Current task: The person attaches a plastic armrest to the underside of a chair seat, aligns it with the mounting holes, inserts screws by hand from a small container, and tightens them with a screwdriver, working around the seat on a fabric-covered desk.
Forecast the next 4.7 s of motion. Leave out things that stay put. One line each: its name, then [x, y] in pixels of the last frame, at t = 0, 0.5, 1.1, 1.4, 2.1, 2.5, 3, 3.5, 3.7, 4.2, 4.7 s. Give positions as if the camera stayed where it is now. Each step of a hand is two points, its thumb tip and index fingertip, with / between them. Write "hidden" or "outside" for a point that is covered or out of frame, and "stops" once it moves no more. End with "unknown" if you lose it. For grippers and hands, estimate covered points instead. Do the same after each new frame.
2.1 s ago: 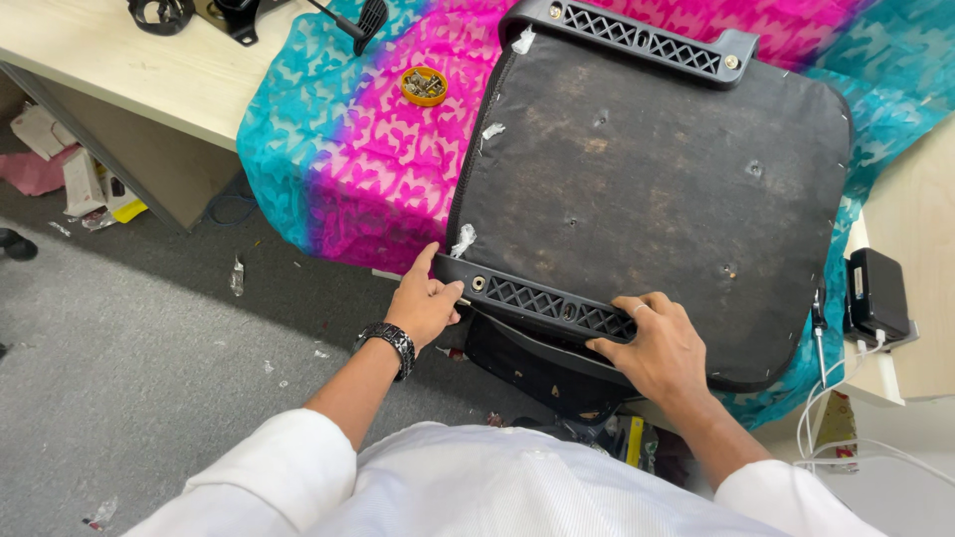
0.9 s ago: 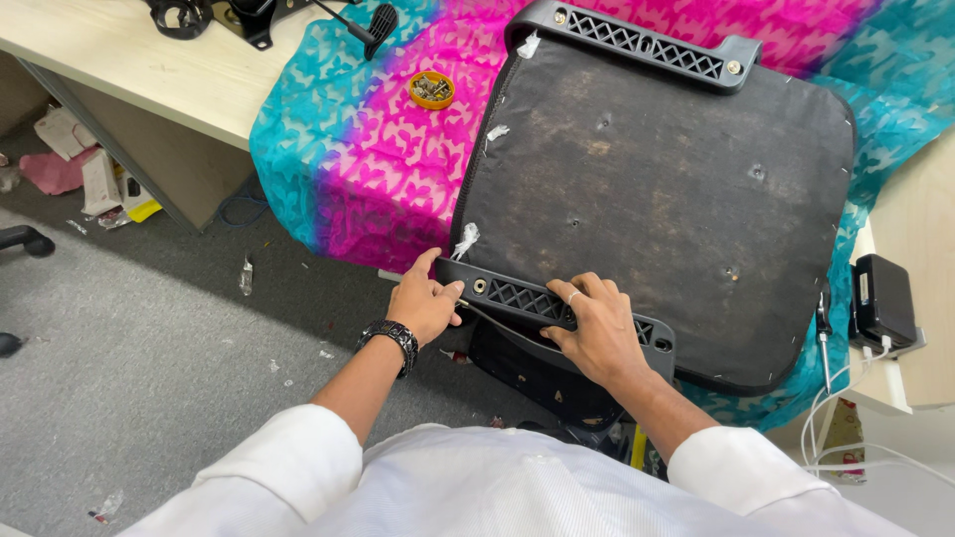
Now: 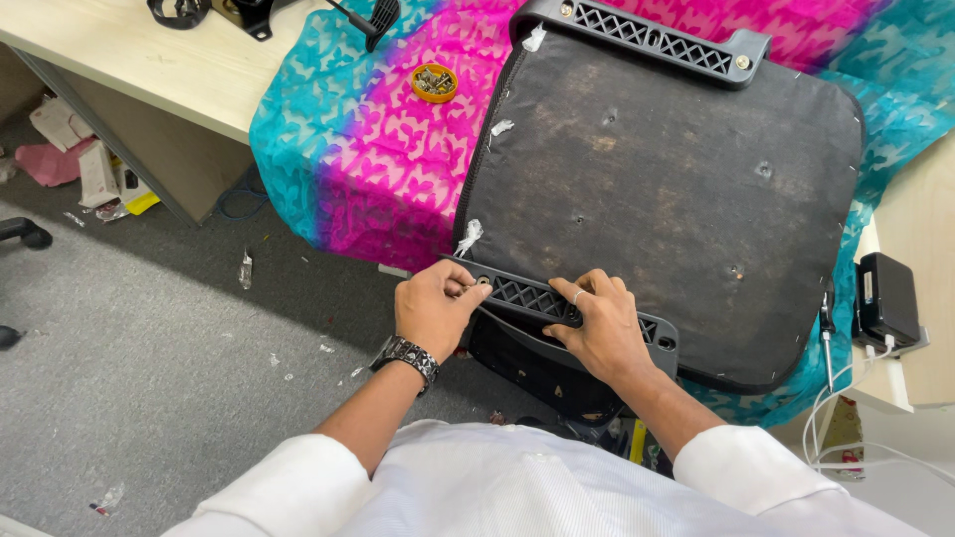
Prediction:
left hand: [484, 287]/[468, 286] [498, 292]/[479, 288] [502, 285]/[480, 286] [501, 288]/[481, 286] [489, 292]/[491, 278] [489, 287]/[484, 284] [495, 287]/[480, 280] [493, 280]/[499, 273] [493, 286]/[476, 283] [482, 287]/[490, 274] [490, 286]/[488, 282]

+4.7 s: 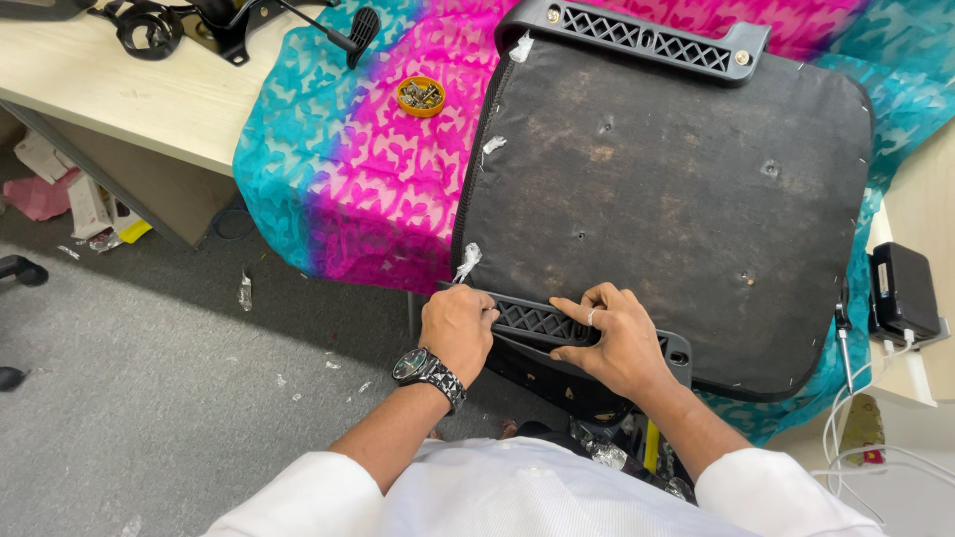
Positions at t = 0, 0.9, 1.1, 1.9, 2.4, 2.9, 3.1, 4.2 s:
left hand: [495, 309]/[492, 305] [499, 314]/[482, 316] stops

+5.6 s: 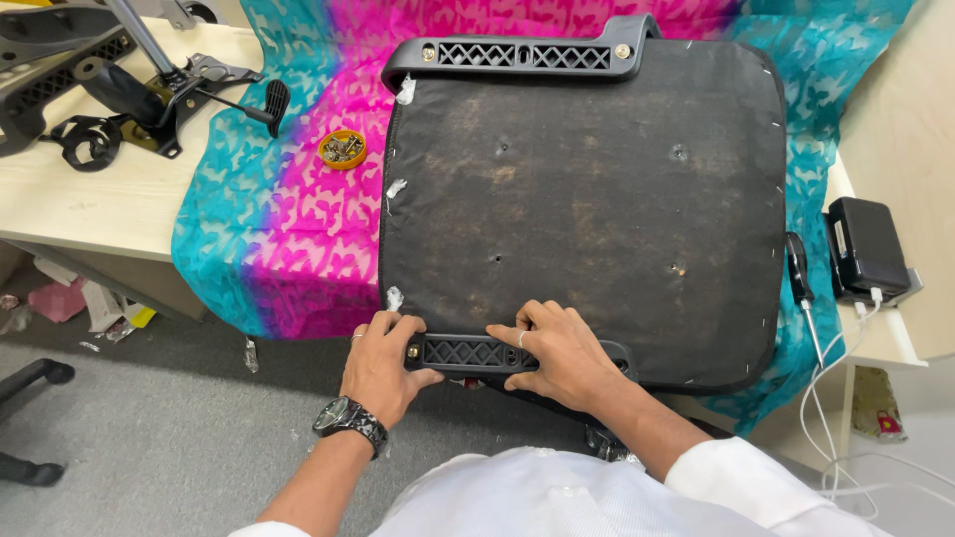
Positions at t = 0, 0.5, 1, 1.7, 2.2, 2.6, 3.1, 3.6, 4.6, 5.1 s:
metal screw: [413, 352] [413, 352] [413, 352] [413, 352] [413, 352] [413, 352] [413, 352] [399, 358] stops
black-handled screwdriver: [801, 283] [791, 257] [866, 221] [476, 267] [424, 314] [419, 327] [401, 374] [360, 370] [349, 375] [370, 391]
left hand: [434, 379]/[420, 327] [435, 384]/[414, 334] [432, 382]/[407, 333] [418, 381]/[399, 332] [418, 383]/[400, 335] [417, 381]/[399, 332] [417, 381]/[399, 333] [417, 382]/[399, 334] [413, 374]/[395, 333] [418, 369]/[396, 334]
right hand: [509, 392]/[487, 329] [785, 261]/[803, 245] [840, 237]/[881, 210] [459, 292]/[475, 256] [411, 339]/[425, 304] [408, 350]/[419, 314] [404, 389]/[395, 339] [384, 384]/[356, 341] [358, 405]/[335, 364] [380, 426]/[344, 399]

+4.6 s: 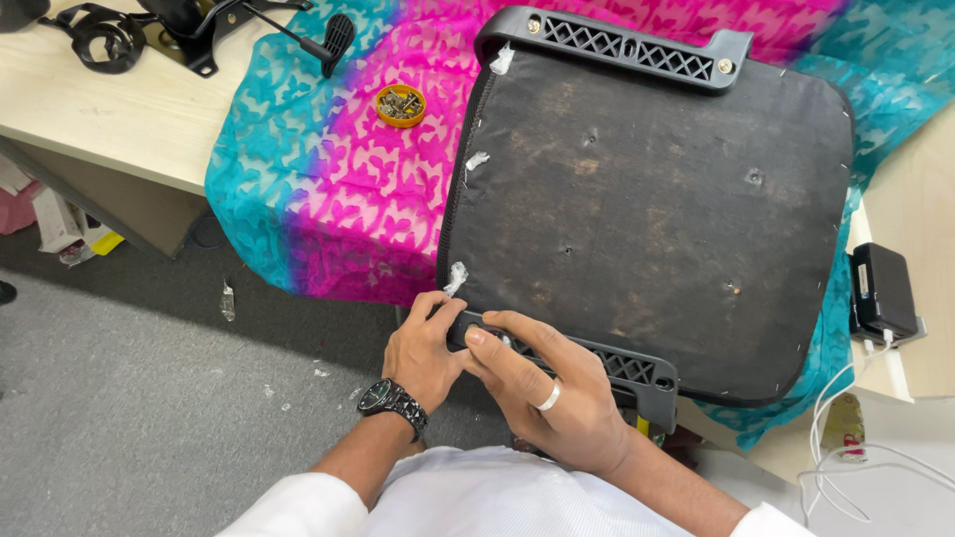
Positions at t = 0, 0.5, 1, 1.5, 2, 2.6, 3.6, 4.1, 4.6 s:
black plastic lattice armrest: [567, 358] [567, 358] [570, 349] [571, 337] [572, 348] [572, 343] [571, 347] stops
black-handled screwdriver: [489, 342] [511, 361] [515, 368] [488, 357] [482, 360] [481, 355] [472, 351] [469, 341] [479, 350]
left hand: [473, 347]/[459, 304] [478, 343]/[460, 305] [469, 343]/[456, 305] [469, 331]/[454, 301] [473, 337]/[459, 306] [468, 332]/[453, 307] [463, 337]/[452, 307] [467, 332]/[457, 298] [468, 335]/[468, 280]
right hand: [474, 373]/[477, 328] [503, 397]/[494, 366] [506, 407]/[501, 380] [478, 394]/[475, 357] [468, 383]/[473, 340] [467, 383]/[475, 338] [449, 387]/[460, 355] [449, 382]/[453, 348] [451, 387]/[468, 350]

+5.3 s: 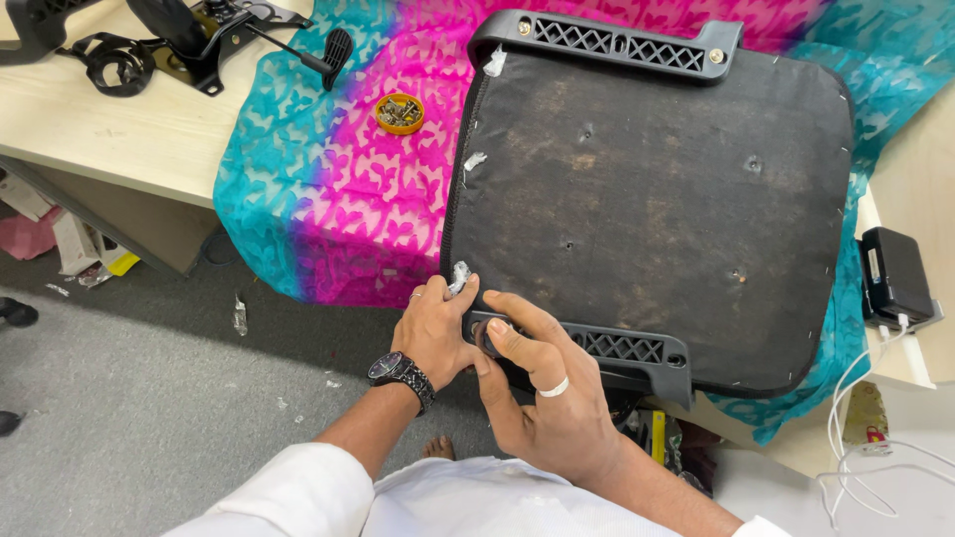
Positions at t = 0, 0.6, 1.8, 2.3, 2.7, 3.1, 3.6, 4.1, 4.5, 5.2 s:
black-handled screwdriver: [489, 336] [483, 321] [480, 308] [481, 325] [477, 320] [476, 316] [484, 316] [492, 320] [477, 325] [459, 334]
left hand: [486, 360]/[473, 277] [479, 336]/[474, 277] [483, 363]/[471, 281] [483, 356]/[469, 281] [477, 349]/[472, 279] [481, 352]/[470, 280] [483, 360]/[468, 282] [482, 359]/[467, 280] [481, 355]/[469, 280] [478, 343]/[470, 276]
right hand: [477, 359]/[499, 327] [468, 341]/[491, 310] [459, 326]/[483, 284] [464, 344]/[482, 304] [461, 341]/[472, 305] [463, 344]/[476, 308] [468, 339]/[487, 297] [470, 336]/[496, 300] [466, 349]/[478, 312] [446, 355]/[456, 319]

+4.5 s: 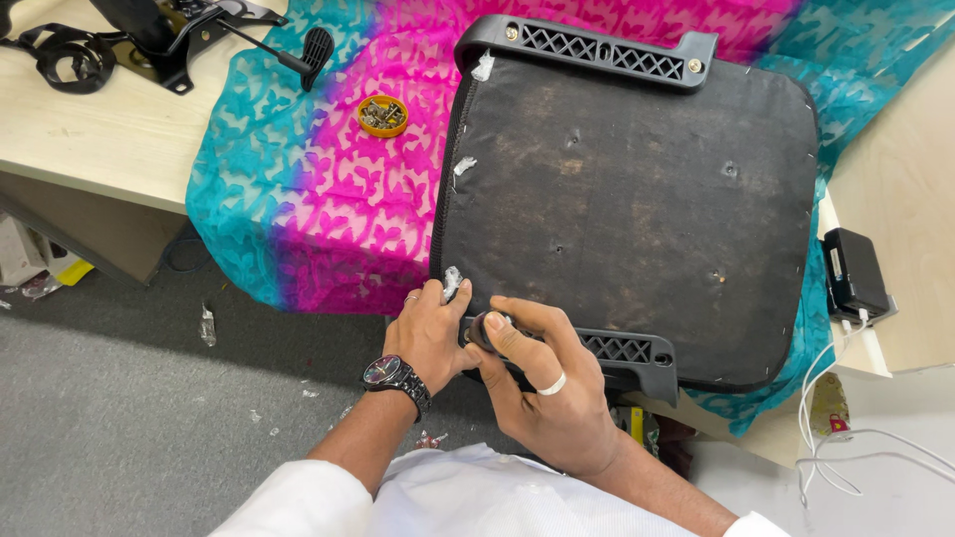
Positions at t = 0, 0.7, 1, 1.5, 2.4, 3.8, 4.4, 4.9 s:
black-handled screwdriver: [489, 330] [473, 340] [485, 332] [489, 331] [485, 319] [479, 331] [480, 325] [487, 327]
right hand: [476, 354]/[494, 317] [457, 361]/[473, 324] [466, 350]/[487, 317] [466, 347]/[492, 312] [466, 339]/[489, 301] [472, 360]/[484, 326] [476, 356]/[478, 321] [476, 357]/[488, 323]

